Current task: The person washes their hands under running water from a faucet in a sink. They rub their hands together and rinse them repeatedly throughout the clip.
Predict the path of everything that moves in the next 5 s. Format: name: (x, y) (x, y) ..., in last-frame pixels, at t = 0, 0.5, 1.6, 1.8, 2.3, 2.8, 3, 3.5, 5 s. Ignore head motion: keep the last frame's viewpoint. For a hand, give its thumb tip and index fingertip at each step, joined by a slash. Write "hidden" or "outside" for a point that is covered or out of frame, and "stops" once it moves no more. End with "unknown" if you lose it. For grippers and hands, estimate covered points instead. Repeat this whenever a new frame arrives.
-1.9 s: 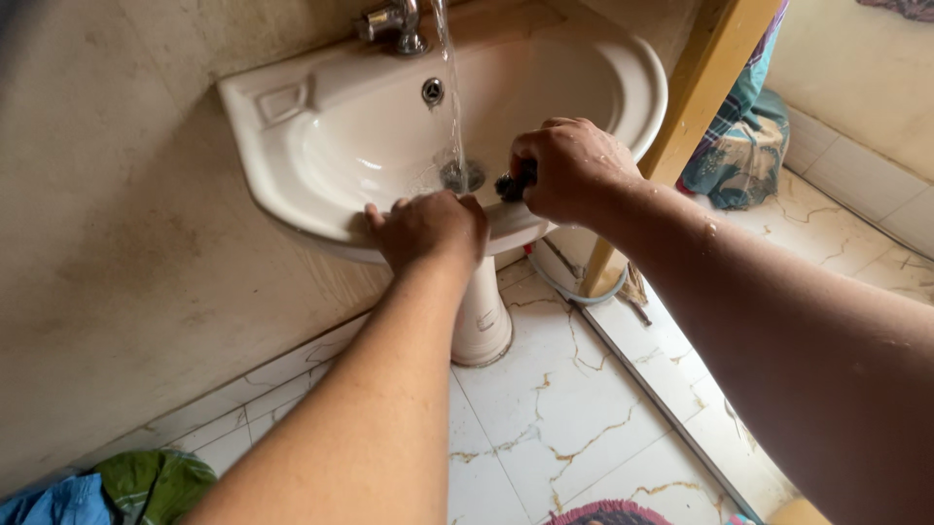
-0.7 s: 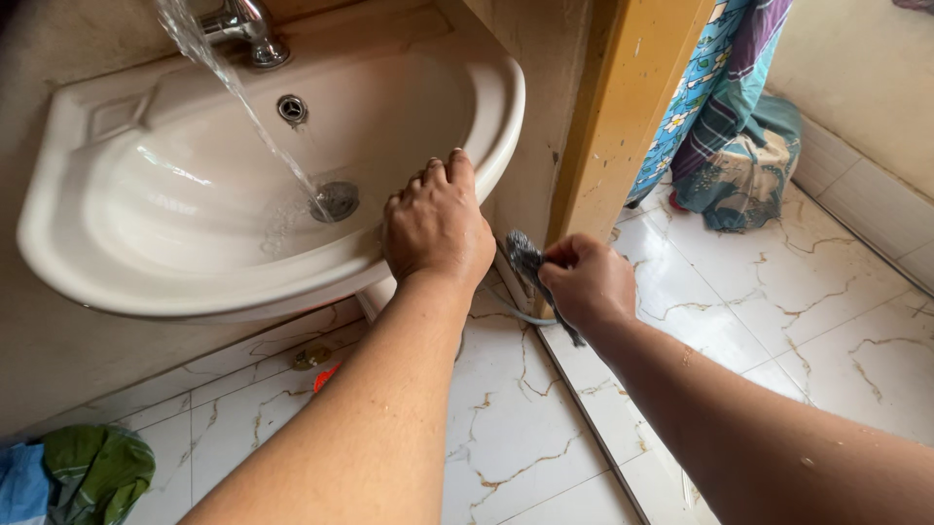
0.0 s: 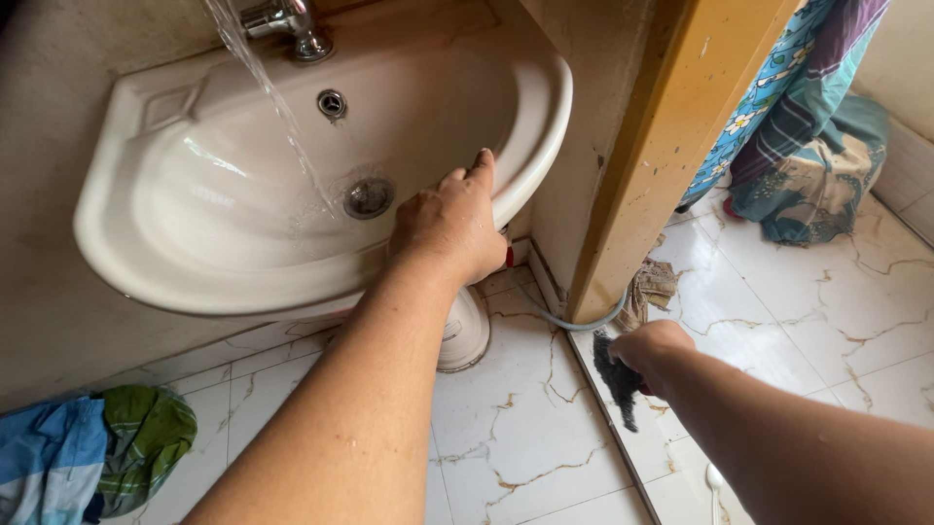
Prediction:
dark scrubbing pad: (617, 379) (485, 303) stops
left hand: (480, 240)/(480, 151) (478, 235)/(480, 164) (484, 238)/(481, 198) (485, 245)/(480, 207) (376, 322)/(386, 279) (286, 296)/(301, 269) (270, 224)/(279, 214) (316, 99)/(346, 116) (234, 159)/(263, 165)
right hand: (613, 355)/(622, 358) (578, 278)/(573, 265) (450, 148)/(460, 155) (446, 158)/(455, 150) (322, 206)/(387, 244) (289, 209)/(334, 257) (317, 177)/(320, 190) (398, 112)/(361, 120) (361, 202)/(355, 197)

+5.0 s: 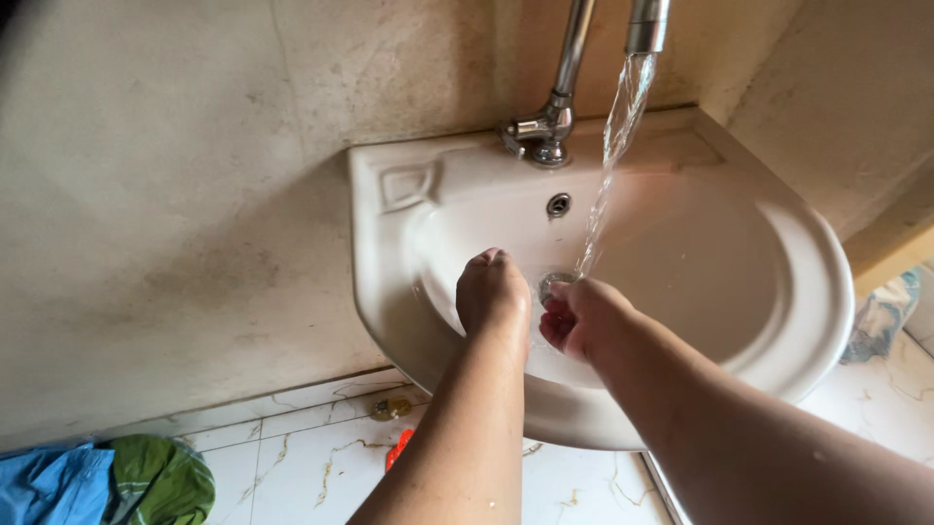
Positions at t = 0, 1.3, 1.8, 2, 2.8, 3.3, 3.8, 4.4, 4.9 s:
left hand: (498, 254)/(504, 256) (435, 363)/(395, 393) (646, 447)/(659, 413) (683, 415)/(697, 364) (388, 360)/(411, 301) (538, 217)/(533, 206) (566, 247)/(560, 248) (729, 378)/(709, 375) (672, 411)/(667, 405)
right hand: (559, 294)/(555, 289) (659, 359)/(655, 362) (692, 338)/(684, 343) (700, 344)/(685, 338) (675, 330)/(665, 341) (690, 338)/(683, 360) (693, 346)/(692, 364) (684, 330)/(688, 347) (699, 338)/(697, 351)

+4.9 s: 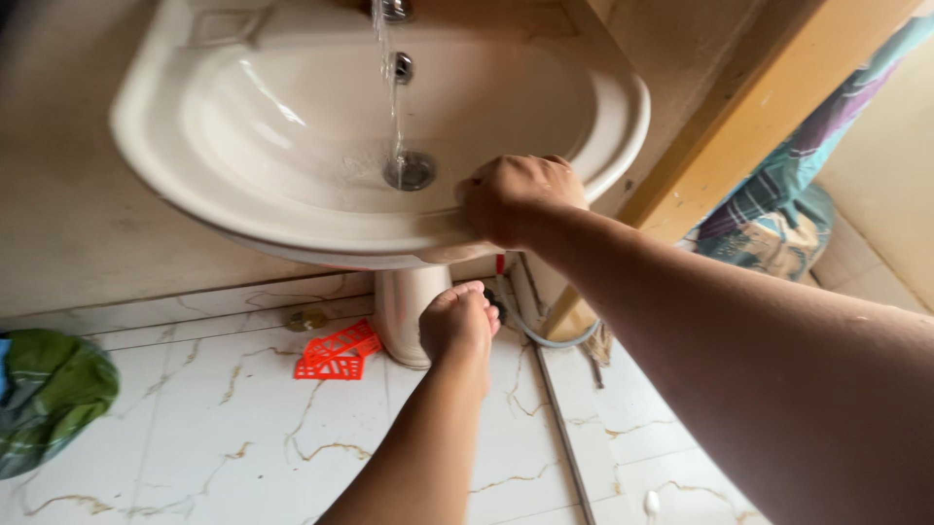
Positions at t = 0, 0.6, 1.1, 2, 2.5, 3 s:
left hand: (480, 291)/(482, 290) (481, 235)/(516, 215) (171, 226)/(228, 173) (297, 84)/(279, 43) (408, 115)/(417, 110) (376, 180)/(363, 189)

